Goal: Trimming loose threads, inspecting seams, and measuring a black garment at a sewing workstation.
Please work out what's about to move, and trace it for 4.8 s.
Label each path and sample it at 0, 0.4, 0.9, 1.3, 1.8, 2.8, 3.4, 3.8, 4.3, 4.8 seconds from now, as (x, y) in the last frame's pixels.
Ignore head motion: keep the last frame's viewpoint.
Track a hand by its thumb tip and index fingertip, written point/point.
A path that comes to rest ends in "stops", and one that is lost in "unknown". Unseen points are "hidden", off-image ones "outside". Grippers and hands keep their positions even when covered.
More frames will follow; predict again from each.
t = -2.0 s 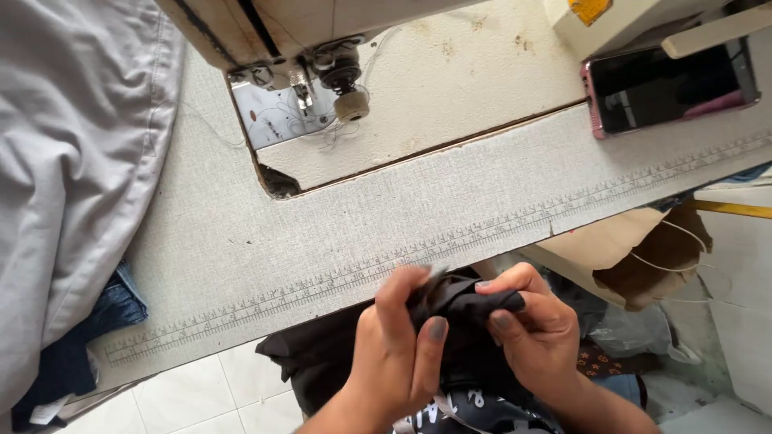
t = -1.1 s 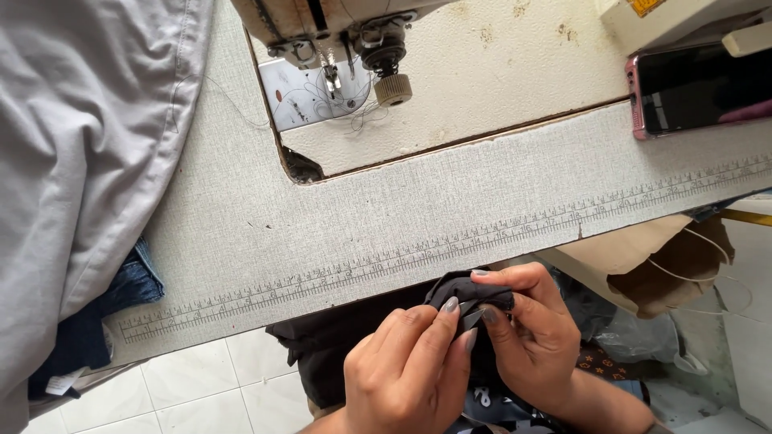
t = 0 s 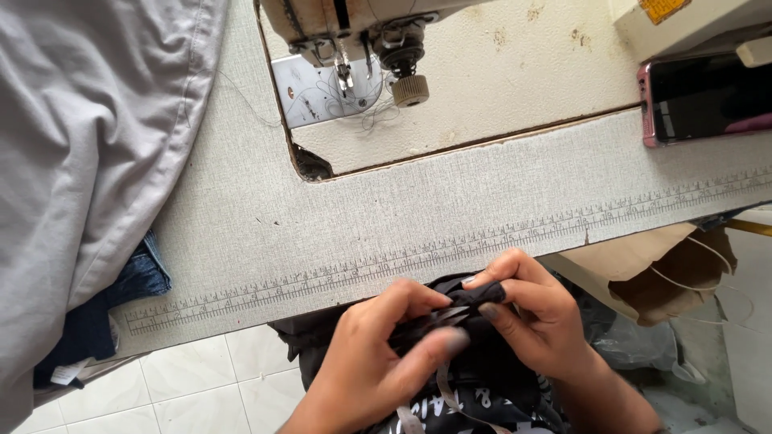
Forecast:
black garment: (468, 332) (461, 343) (466, 338) (466, 339) (462, 339) (455, 341) (466, 331) (466, 339) (469, 343) (469, 348)
black thread snips: (437, 318) (449, 302) (458, 316) (449, 319) (454, 314) (446, 310) (455, 319) (450, 321) (451, 321) (426, 326)
left hand: (455, 336)/(442, 315) (435, 303)/(442, 290) (451, 330)/(450, 304) (451, 328)/(441, 319) (452, 318)/(445, 317) (438, 310)/(443, 306) (461, 328)/(451, 301) (455, 329)/(444, 316) (458, 329)/(443, 332) (447, 333)/(438, 313)
right hand: (488, 307)/(470, 296) (475, 311)/(466, 311) (479, 310)/(465, 301) (475, 312)/(462, 301) (473, 314)/(461, 301) (472, 318)/(473, 322) (482, 309)/(467, 306) (478, 321)/(461, 312) (476, 324)/(461, 315) (473, 319)/(470, 322)

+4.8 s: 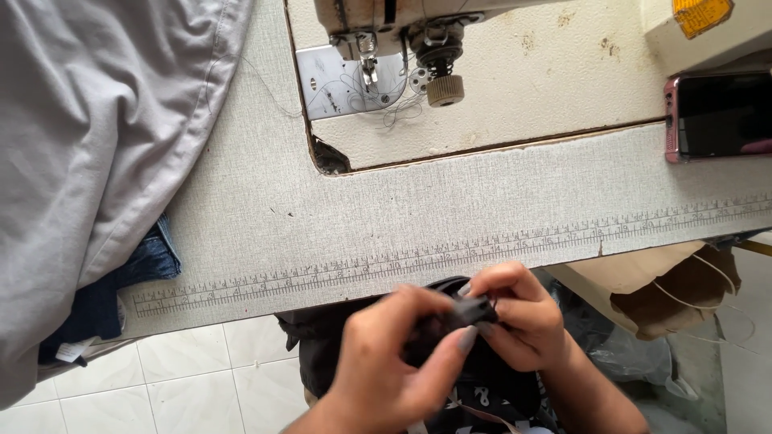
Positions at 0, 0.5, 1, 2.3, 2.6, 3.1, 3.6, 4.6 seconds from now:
black garment: (480, 350) (479, 339) (483, 407) (488, 348) (488, 355) (465, 370) (477, 360) (472, 349)
black thread snips: (440, 325) (422, 265) (456, 141) stops
left hand: (464, 334)/(456, 313) (448, 265)/(430, 273) (490, 298)/(467, 309) (469, 335)/(443, 315) (479, 358)/(478, 327) (502, 357)/(486, 348) (464, 409)/(435, 425) (453, 350)/(466, 340)
right hand: (486, 321)/(482, 324) (550, 300)/(530, 302) (495, 427)/(525, 301) (485, 349)/(498, 302) (517, 348)/(518, 341) (494, 392)/(488, 359) (554, 396)/(529, 385) (564, 326)/(605, 324)

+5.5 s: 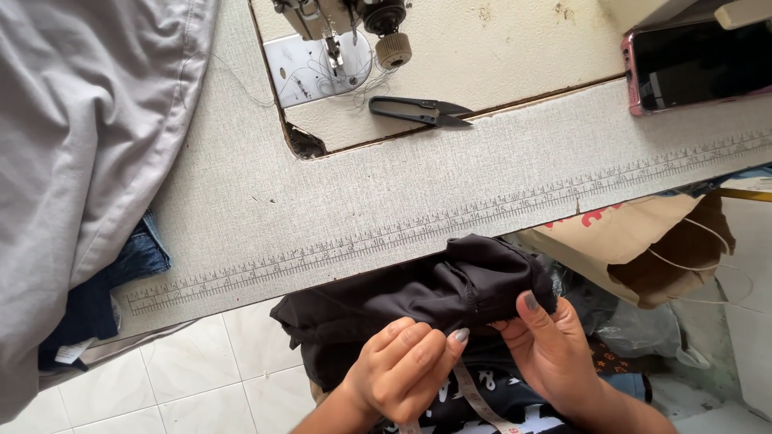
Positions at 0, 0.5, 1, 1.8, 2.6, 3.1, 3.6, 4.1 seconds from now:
black garment: (434, 295) (444, 287) (444, 284) (533, 369) (419, 321) (410, 331) (406, 328) (366, 326)
black thread snips: (420, 112) (423, 110) (400, 277) (560, 280) hidden hidden hidden hidden
left hand: (458, 339)/(454, 341) (410, 140)/(454, 84) (451, 304)/(440, 254) (603, 291)/(571, 277) (423, 337)/(409, 322) (411, 304)/(414, 310) (389, 332)/(356, 262) (407, 397)/(409, 361)
right hand: (524, 295)/(501, 286) (539, 286)/(508, 277) (512, 286)/(468, 264) (691, 346)/(586, 294) (484, 295)/(473, 273) (448, 370)/(435, 350) (455, 366)/(468, 371) (435, 361)/(454, 366)

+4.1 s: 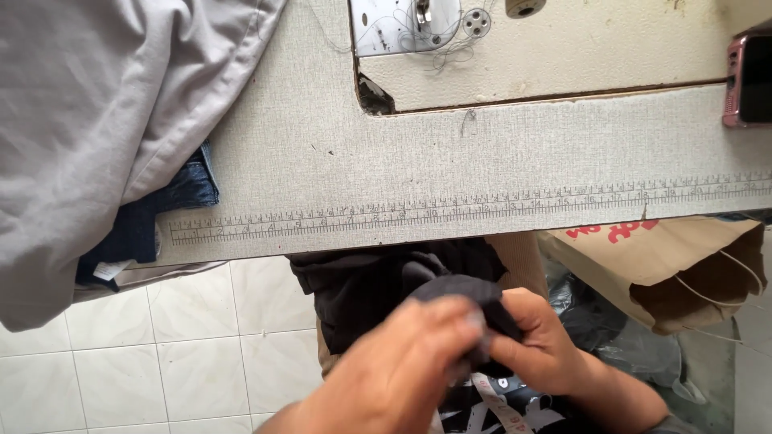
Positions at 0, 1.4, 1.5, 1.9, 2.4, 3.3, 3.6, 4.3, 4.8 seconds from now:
black garment: (416, 289) (425, 283) (424, 283) (429, 282) (433, 277) (494, 279) (565, 293) (570, 274) (474, 318)
black thread snips: hidden (475, 330) (478, 333) (482, 321) (479, 314) (456, 174) (535, 124) stops
left hand: (461, 364)/(472, 327) (473, 326)/(465, 295) (478, 330)/(469, 297) (488, 318)/(473, 300) (488, 306)/(477, 305) (505, 211)/(522, 128) (598, 258)/(644, 229) (536, 269)/(538, 266) (379, 341)/(395, 313)
right hand: (479, 337)/(493, 346) (495, 320)/(484, 305) (497, 324)/(483, 308) (501, 328)/(497, 322) (497, 323)/(495, 320) (601, 252)/(588, 236) (666, 245)/(677, 218) (681, 258)/(674, 238) (552, 353)/(581, 338)

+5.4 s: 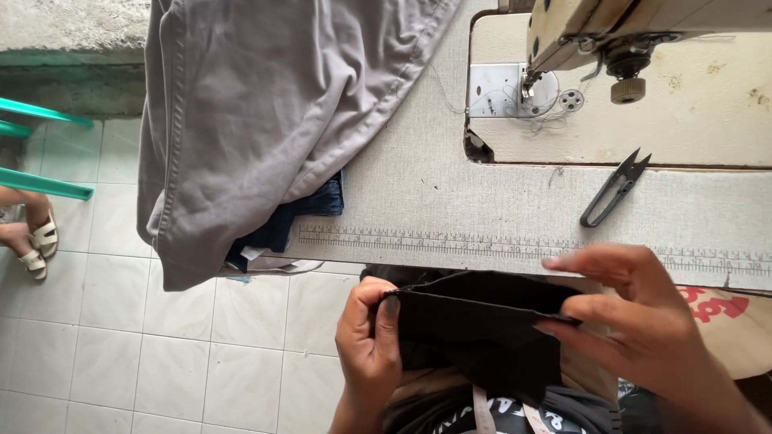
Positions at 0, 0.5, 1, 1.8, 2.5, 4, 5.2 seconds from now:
black garment: (470, 323) (396, 312) (360, 281) (361, 269) (360, 266) (362, 263) (470, 306)
left hand: (388, 300)/(395, 302) (314, 276)/(313, 274) (288, 242)/(285, 245) (292, 240)/(285, 248) (292, 244)/(284, 252) (292, 243)/(283, 253) (466, 300)/(469, 275)
right hand: (550, 329)/(562, 317) (449, 303)/(454, 281) (413, 275)/(421, 271) (411, 265)/(406, 254) (415, 271)/(397, 252) (415, 266)/(413, 248) (532, 318)/(514, 311)

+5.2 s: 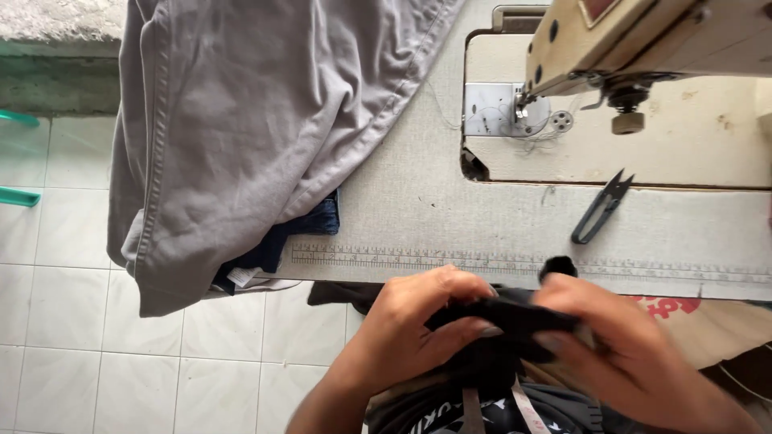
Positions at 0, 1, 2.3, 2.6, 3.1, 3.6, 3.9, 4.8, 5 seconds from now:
black garment: (489, 328) (532, 349) (519, 357) (557, 380) (565, 370) (553, 348) (548, 342) (562, 338) (563, 341)
tangle of loose thread: (537, 143) (537, 143) (537, 143) (537, 143) (533, 145) (616, 103) (660, 119) (660, 119) hidden
left hand: (486, 323)/(486, 297) (509, 359)/(507, 349) (471, 366)/(453, 344) (511, 379)/(502, 356) (501, 289)/(498, 287) (483, 277)/(480, 275) stops
right hand: (550, 338)/(530, 331) (526, 362)/(531, 373) (513, 359)/(509, 349) (546, 367)/(536, 356) (522, 179)/(518, 144) (603, 123)/(611, 109) (540, 121)/(540, 124) (670, 109)/(684, 125) (602, 123)/(595, 136)

